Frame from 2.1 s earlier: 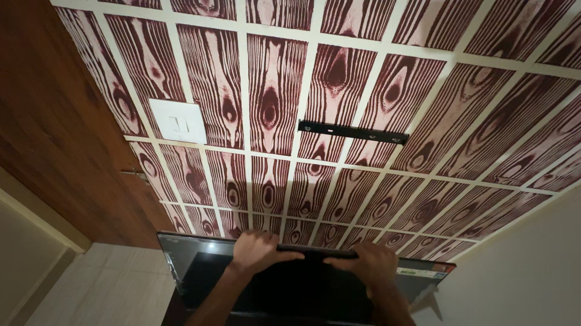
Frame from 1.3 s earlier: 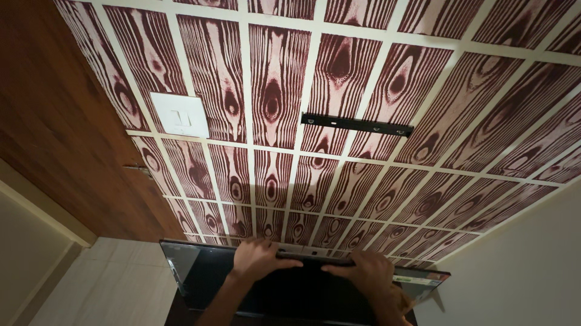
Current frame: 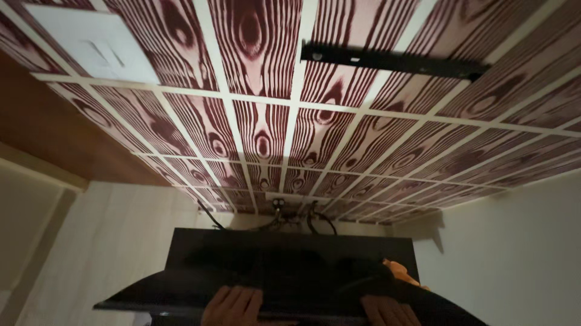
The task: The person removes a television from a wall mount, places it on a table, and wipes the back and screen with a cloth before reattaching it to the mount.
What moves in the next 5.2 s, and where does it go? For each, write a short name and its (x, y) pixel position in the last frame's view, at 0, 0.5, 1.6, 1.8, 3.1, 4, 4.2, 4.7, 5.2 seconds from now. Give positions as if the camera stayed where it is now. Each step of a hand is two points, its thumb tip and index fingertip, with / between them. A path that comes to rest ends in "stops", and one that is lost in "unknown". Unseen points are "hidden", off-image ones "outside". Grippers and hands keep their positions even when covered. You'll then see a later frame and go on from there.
black flat-screen television: (298, 295) (300, 281) (304, 264) (304, 261) (300, 300) (297, 311) (298, 306) (304, 283) (309, 275)
left hand: (269, 310)/(256, 295) (264, 299)/(258, 293) (304, 278)/(269, 261) (304, 276)/(268, 259) outside outside outside (299, 309)/(268, 281) (308, 298)/(273, 274)
right hand: (352, 284)/(379, 273) outside/(380, 324) (337, 275)/(368, 265) (336, 274)/(369, 263) (344, 319)/(353, 294) outside outside (344, 313)/(343, 272) (345, 301)/(352, 268)

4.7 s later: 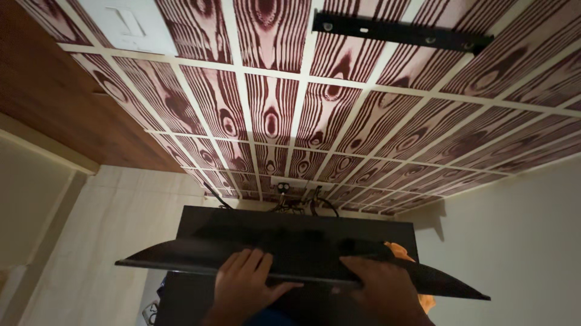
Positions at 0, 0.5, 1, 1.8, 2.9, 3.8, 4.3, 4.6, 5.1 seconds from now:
black flat-screen television: (301, 263) (306, 255) (301, 281) (278, 323) outside (313, 276) (306, 260) (301, 261) (296, 284)
left hand: (296, 285)/(267, 259) (305, 275)/(271, 254) outside/(263, 293) outside outside (288, 283)/(263, 253) (289, 238)/(282, 235) (281, 238)/(280, 234) (264, 248)/(276, 252)
right hand: (339, 292)/(339, 255) (341, 280)/(348, 251) (346, 325)/(342, 292) outside outside (342, 300)/(336, 272) (347, 289)/(336, 262) (355, 292)/(333, 269) (340, 315)/(326, 299)

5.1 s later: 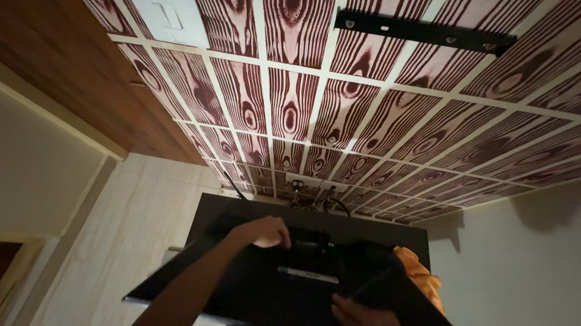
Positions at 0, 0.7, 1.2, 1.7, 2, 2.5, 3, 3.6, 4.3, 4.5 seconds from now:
black flat-screen television: (305, 279) (289, 305) (289, 319) (288, 317) (288, 317) (293, 309) (291, 322) outside (315, 259) (313, 257)
left hand: (276, 240)/(288, 245) (271, 296)/(276, 274) (271, 312)/(275, 284) (270, 308)/(271, 292) (269, 308)/(270, 292) (260, 299)/(270, 284) (270, 308)/(269, 289) outside/(267, 324) (289, 251)/(263, 228) (290, 246)/(264, 224)
right hand: (347, 314)/(335, 297) outside outside outside outside outside outside outside/(315, 323) (426, 270)/(444, 256) (435, 263)/(453, 249)

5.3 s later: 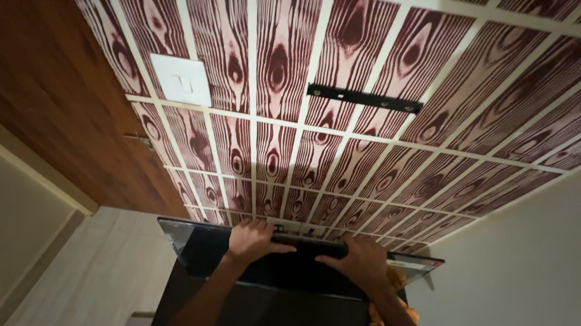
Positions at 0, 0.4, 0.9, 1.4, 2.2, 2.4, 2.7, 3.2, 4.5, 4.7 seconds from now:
black flat-screen television: (295, 264) (304, 255) (336, 168) (365, 129) (374, 105) (370, 97) (379, 102) (378, 105) (373, 112) (376, 116)
left hand: (293, 252)/(265, 235) (305, 238)/(275, 220) (348, 127)/(298, 108) (386, 56)/(325, 29) (406, 24)/outside (410, 16)/outside (414, 15)/outside (407, 33)/outside (400, 49)/(358, 0) (400, 51)/outside
right hand: (321, 261)/(346, 242) (335, 246)/(362, 232) (387, 130)/(432, 120) (433, 63)/(494, 59) (451, 27)/outside (459, 25)/outside (463, 22)/(519, 2) (449, 37)/(501, 27) (435, 49)/(486, 48) (437, 52)/(487, 54)

